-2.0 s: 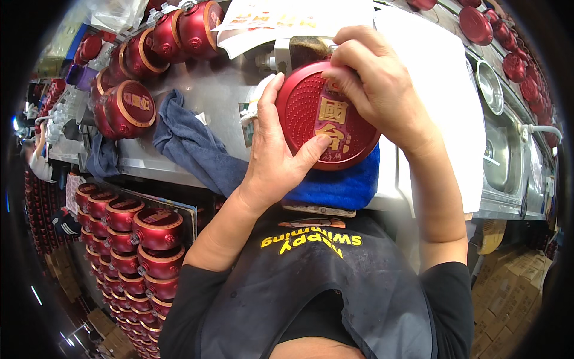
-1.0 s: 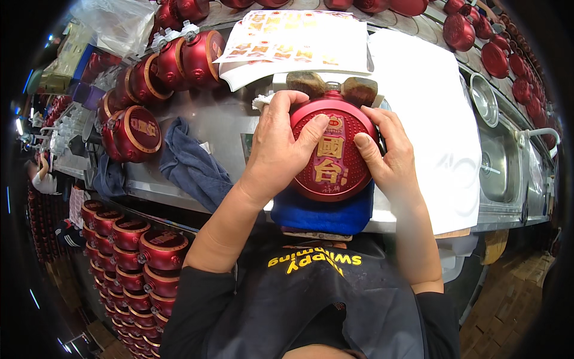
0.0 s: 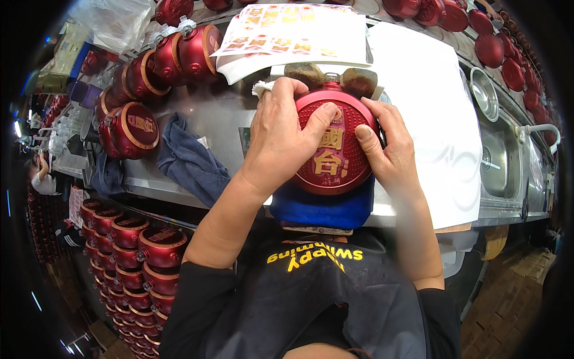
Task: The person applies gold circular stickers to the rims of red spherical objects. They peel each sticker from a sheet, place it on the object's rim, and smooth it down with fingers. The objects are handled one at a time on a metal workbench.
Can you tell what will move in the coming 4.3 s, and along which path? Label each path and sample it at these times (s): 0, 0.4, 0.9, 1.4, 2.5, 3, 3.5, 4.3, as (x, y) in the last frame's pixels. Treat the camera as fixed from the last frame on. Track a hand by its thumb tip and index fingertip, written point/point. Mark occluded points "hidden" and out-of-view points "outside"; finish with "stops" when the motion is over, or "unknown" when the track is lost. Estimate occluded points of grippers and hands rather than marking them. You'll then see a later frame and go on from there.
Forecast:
small white wiping cloth: (262, 89) (250, 116) (252, 121) (253, 121) (256, 155) (255, 156) (251, 166) (402, 206)
white cover paper sheet: (427, 124) (427, 124) (427, 124) (427, 124) (427, 124) (427, 124) (419, 134) (434, 169)
left hand: (333, 110)/(300, 90) (321, 139)/(285, 95) (325, 153)/(286, 101) (327, 154)/(286, 102) (317, 189)/(266, 129) (315, 186)/(268, 132) (315, 197)/(265, 137) (393, 234)/(403, 224)
right hand: (355, 127)/(364, 105) (352, 148)/(372, 108) (345, 162)/(375, 104) (351, 164)/(379, 109) (336, 147)/(329, 140) (342, 196)/(336, 190) (409, 38)/(398, 29) (466, 184)/(466, 172)

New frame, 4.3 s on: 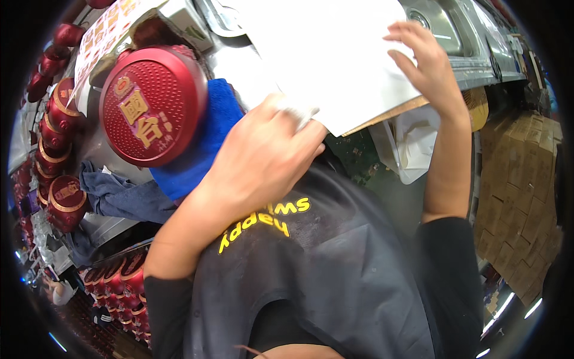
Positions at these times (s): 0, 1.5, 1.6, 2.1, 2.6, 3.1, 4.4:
round red bottle with gold characters: (152, 106) (152, 106) (152, 106) (152, 106) (152, 106) (152, 106) (138, 112)
small white wiping cloth: (298, 112) hidden hidden hidden hidden (234, 126) (72, 115)
white cover paper sheet: (336, 49) outside outside outside (481, 109) hidden hidden
gold ring sticker: hidden (392, 47) (392, 47) (392, 47) (392, 47) (392, 47) outside
left hand: (309, 151)/(310, 133) outside outside unknown
right hand: (393, 48)/(383, 34) (425, 100)/(428, 88) (421, 99)/(423, 86) (418, 86)/(418, 73) (475, 134)/(464, 118) (420, 39)/(417, 24) outside

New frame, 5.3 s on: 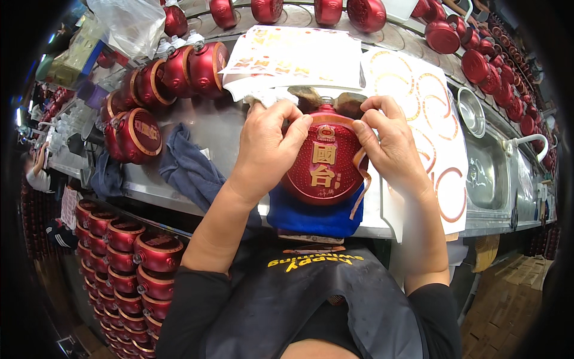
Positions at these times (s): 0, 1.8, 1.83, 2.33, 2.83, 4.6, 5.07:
small white wiping cloth: (269, 97) (270, 94) (270, 93) (267, 99) (268, 99) (269, 102) (254, 122)
gold ring sticker: (359, 157) (326, 118) (326, 117) (321, 118) (320, 119) (314, 119) (302, 123)
left hand: (307, 121)/(297, 128) (309, 112)/(297, 125) (309, 112)/(297, 124) (302, 120)/(292, 126) (300, 120)/(291, 127) (302, 122)/(289, 129) (289, 134)/(276, 146)
right hand: (356, 122)/(363, 129) (346, 120)/(351, 118) (346, 118)/(351, 116) (348, 138)/(338, 114) (346, 145)/(339, 120) (338, 143)/(329, 116) (332, 141)/(322, 116)

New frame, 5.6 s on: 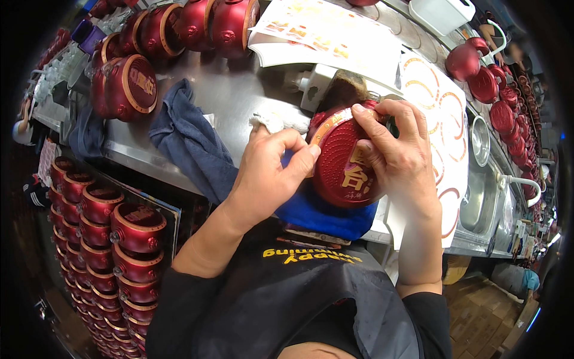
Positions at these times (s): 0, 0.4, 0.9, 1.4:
small white wiping cloth: (276, 121) (275, 133) (275, 144) (271, 150)
left hand: (315, 150)/(303, 162) (318, 166)/(304, 171) (324, 175)/(301, 158) (324, 173)/(299, 154)

